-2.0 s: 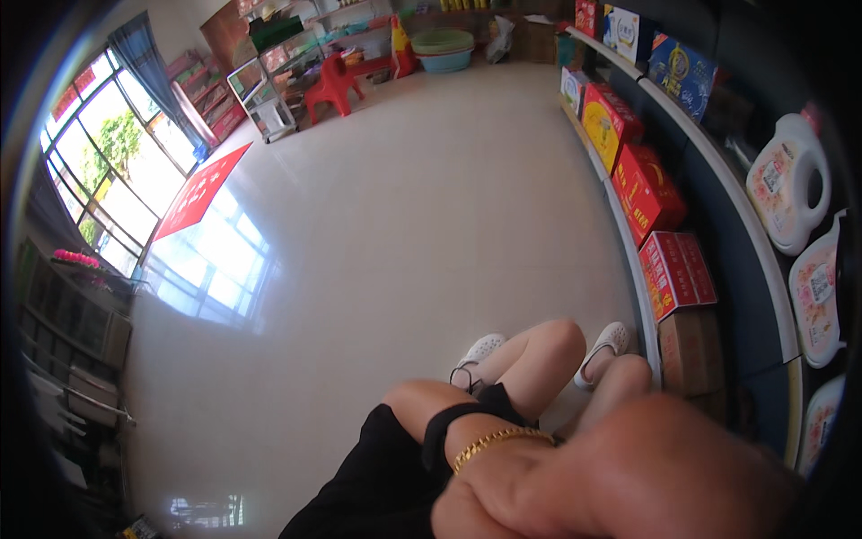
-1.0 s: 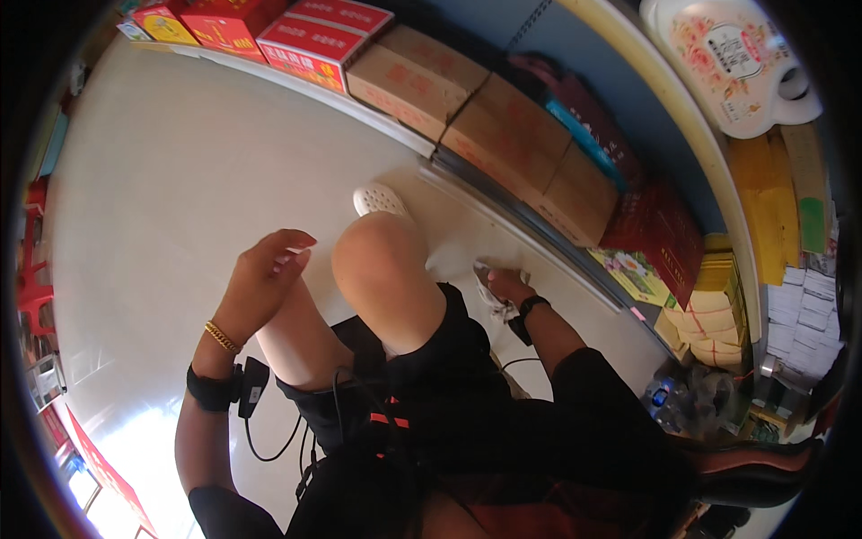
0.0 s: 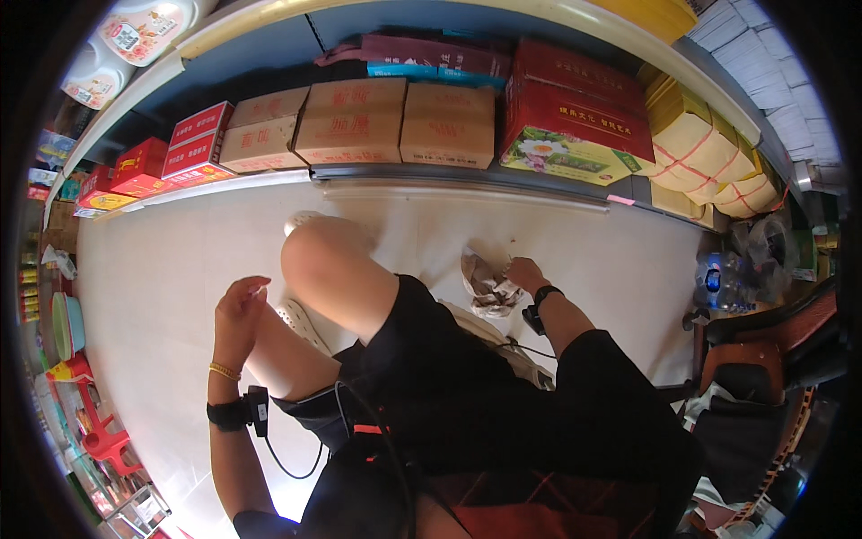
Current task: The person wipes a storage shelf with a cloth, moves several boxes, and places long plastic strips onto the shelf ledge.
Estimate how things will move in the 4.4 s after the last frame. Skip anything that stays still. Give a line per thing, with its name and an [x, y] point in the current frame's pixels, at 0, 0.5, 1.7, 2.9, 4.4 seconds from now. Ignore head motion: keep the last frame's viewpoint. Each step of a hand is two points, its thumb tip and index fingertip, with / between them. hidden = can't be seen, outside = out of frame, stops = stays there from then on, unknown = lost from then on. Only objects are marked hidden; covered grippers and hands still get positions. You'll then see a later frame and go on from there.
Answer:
long clear plastic strip: [461, 191] [461, 191] [464, 222] [435, 227] [440, 205]
long yellowish plastic strip: [458, 197] [458, 197] [465, 237] [436, 251] [462, 252]
left hand: [260, 293]/[264, 281] [265, 294]/[268, 284] [315, 227]/[319, 227] [324, 217]/[330, 222] [358, 181]/[367, 195]
right hand: [511, 275]/[513, 273] [485, 211]/[484, 214] [494, 238]/[492, 239] [495, 243]/[489, 240] [527, 202]/[515, 214]

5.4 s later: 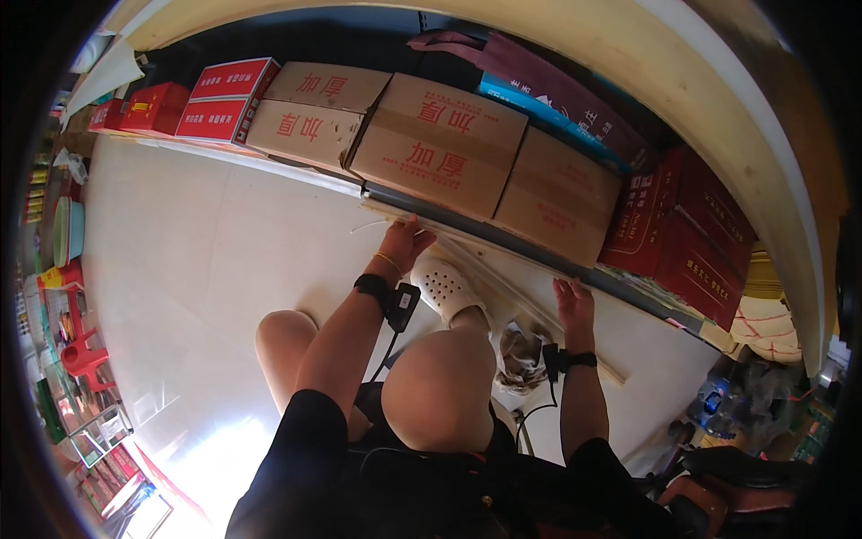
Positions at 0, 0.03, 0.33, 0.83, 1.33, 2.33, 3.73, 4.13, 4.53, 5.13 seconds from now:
long clear plastic strip: [504, 252] [507, 252] [512, 243] [535, 257] [545, 260] [535, 255] stops
long yellowish plastic strip: [496, 280] [496, 280] [496, 280] [496, 280] [496, 280] [496, 280] [486, 290] [478, 293] [502, 274] [499, 284]
left hand: [421, 217]/[425, 219] [421, 215]/[426, 217] [424, 202]/[428, 211] [417, 207]/[421, 212] [409, 206]/[415, 212] [421, 213]/[422, 219] [391, 245]/[395, 251] [408, 246]/[411, 252] [450, 235]/[446, 246] [443, 245]/[443, 260]
right hand: [579, 281]/[577, 280] [580, 282]/[578, 281] [583, 276]/[579, 279] [576, 271]/[569, 273] [602, 284]/[590, 284] [616, 291]/[598, 287] [533, 317]/[523, 315] [531, 325]/[520, 325] [559, 322]/[561, 314] [555, 327]/[560, 322]

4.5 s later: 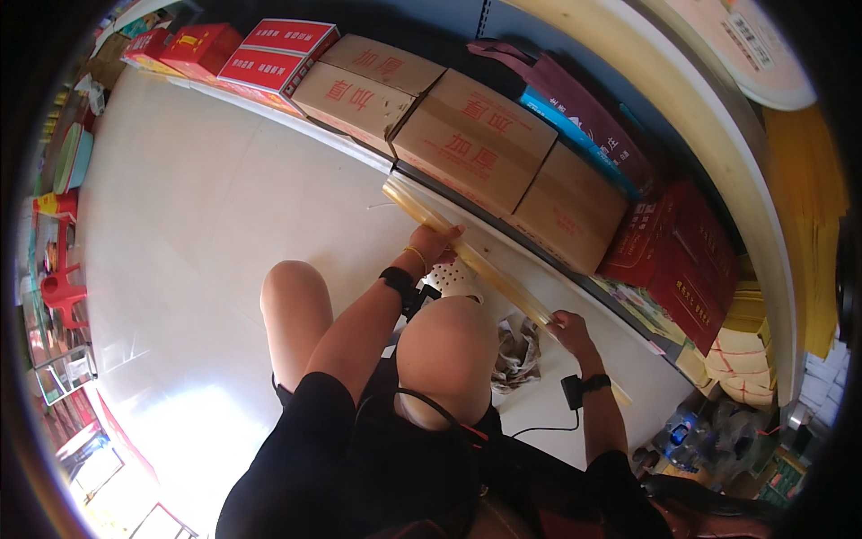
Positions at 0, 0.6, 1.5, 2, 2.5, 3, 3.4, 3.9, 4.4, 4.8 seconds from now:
long yellowish plastic strip: [496, 278] [496, 288] [518, 299] [505, 291] [416, 242] [341, 238] [332, 230] [318, 225] [361, 239] [351, 244]
left hand: [462, 226]/[455, 237] [454, 234]/[451, 249] [435, 228]/[430, 241] [409, 196]/[402, 198] [319, 182]/[327, 184] [261, 198]/[271, 201] [255, 197]/[272, 189] [251, 192]/[271, 183] [259, 191]/[281, 180] [262, 192]/[281, 187]
right hand: [547, 327]/[550, 320] [543, 331]/[548, 327] [537, 322]/[539, 317] [548, 328]/[551, 327] [485, 287]/[482, 269] [459, 236]/[448, 227] [450, 207]/[427, 191] [445, 204]/[419, 186] [427, 210]/[413, 199] [502, 244]/[497, 229]

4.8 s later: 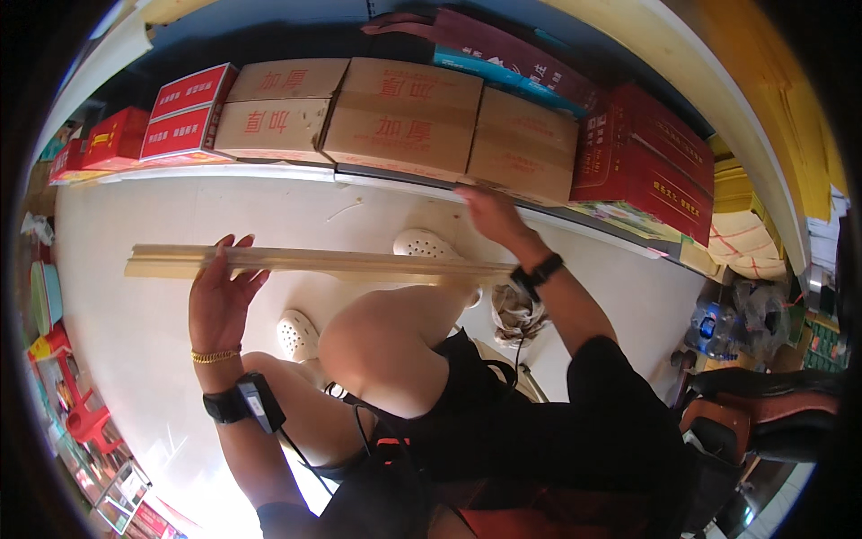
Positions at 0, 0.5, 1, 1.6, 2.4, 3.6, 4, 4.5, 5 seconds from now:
grey-brown cleaning cloth: [517, 313] [517, 303] [523, 302] [441, 274] [294, 210] [498, 262] [567, 295] [573, 299] [518, 289]
long yellowish plastic strip: [323, 263] [340, 252] [278, 306] [160, 409] [187, 368] [198, 307] [194, 319] [218, 381] [221, 401]
left hand: [220, 251]/[236, 239] [204, 257]/[219, 240] [152, 364]/[162, 331] [131, 525]/[120, 504] [160, 509]/[153, 498] [145, 474]/[141, 459] [140, 463]/[134, 447] [192, 525]/[178, 505] outside
right hand: [469, 205]/[459, 193] [511, 307]/[509, 290] [502, 313]/[504, 300] [447, 252]/[444, 241] [330, 229]/[315, 217] [477, 289]/[466, 266] [567, 299]/[574, 293] [566, 299]/[566, 291] [493, 323]/[475, 320]

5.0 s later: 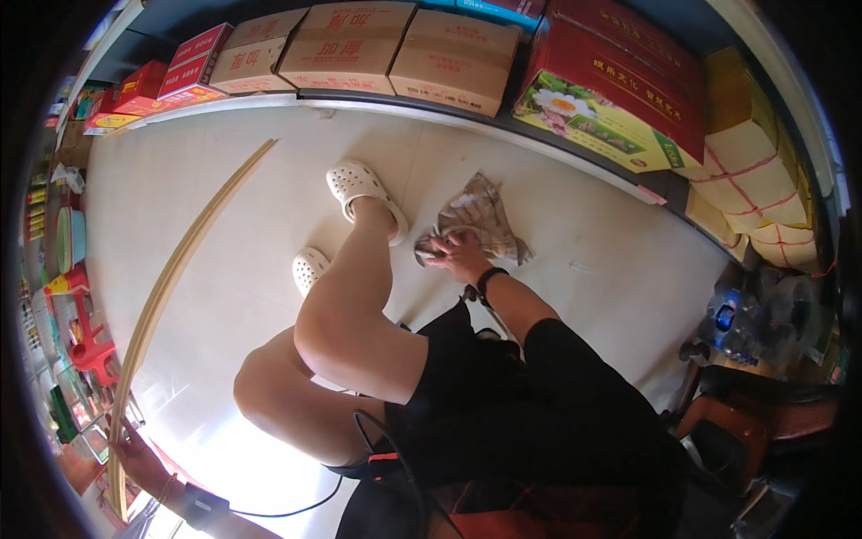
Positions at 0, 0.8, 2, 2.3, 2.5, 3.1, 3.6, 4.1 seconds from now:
grey-brown cleaning cloth: [474, 224] [572, 212] [528, 124] [532, 150] [618, 190] [663, 213] [568, 34] [647, 85]
long yellowish plastic strip: [162, 290] [175, 271] [213, 276] [216, 289] [223, 266] [216, 268] [219, 273] [219, 275]
left hand: [116, 438]/[110, 427] [119, 418]/[119, 403] [144, 420]/[143, 401] [154, 422]/[152, 406] [152, 398]/[151, 380] [150, 382]/[147, 363] [153, 389]/[154, 368] [152, 396]/[150, 374]
right hand: [452, 266]/[432, 261] [538, 214]/[530, 201] [512, 143]/[515, 124] [515, 164]/[519, 141] [613, 185]/[619, 172] [694, 189]/[689, 166] [561, 69]/[539, 45] [662, 55]/[672, 52]

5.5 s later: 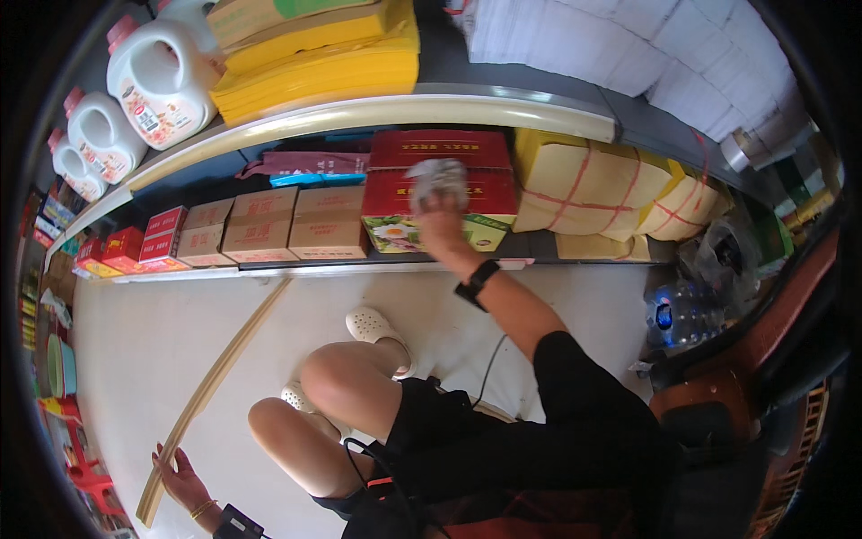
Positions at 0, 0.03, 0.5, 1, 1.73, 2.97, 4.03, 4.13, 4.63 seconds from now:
grey-brown cleaning cloth: [438, 183] [419, 187] [501, 306] [536, 302] [547, 261] [562, 324] [593, 295] [646, 281] [665, 258]
long yellowish plastic strip: [205, 388] [205, 389] [210, 386] [216, 373] [213, 371] [239, 377] [250, 349] [261, 337] [332, 304]
left hand: [155, 461]/[153, 450] [154, 460]/[153, 449] [140, 460]/[141, 444] [136, 443]/[137, 431] [145, 442]/[146, 434] [173, 457]/[171, 448] [166, 434]/[156, 425] [176, 426]/[171, 416] [245, 294]/[232, 291]
right hand: [425, 219]/[422, 200] [410, 226]/[404, 207] [500, 314]/[494, 306] [542, 296]/[542, 282] [548, 251]/[548, 250] [566, 330]/[563, 322] [598, 291]/[601, 293] [647, 271]/[647, 270] [653, 261]/[658, 253]

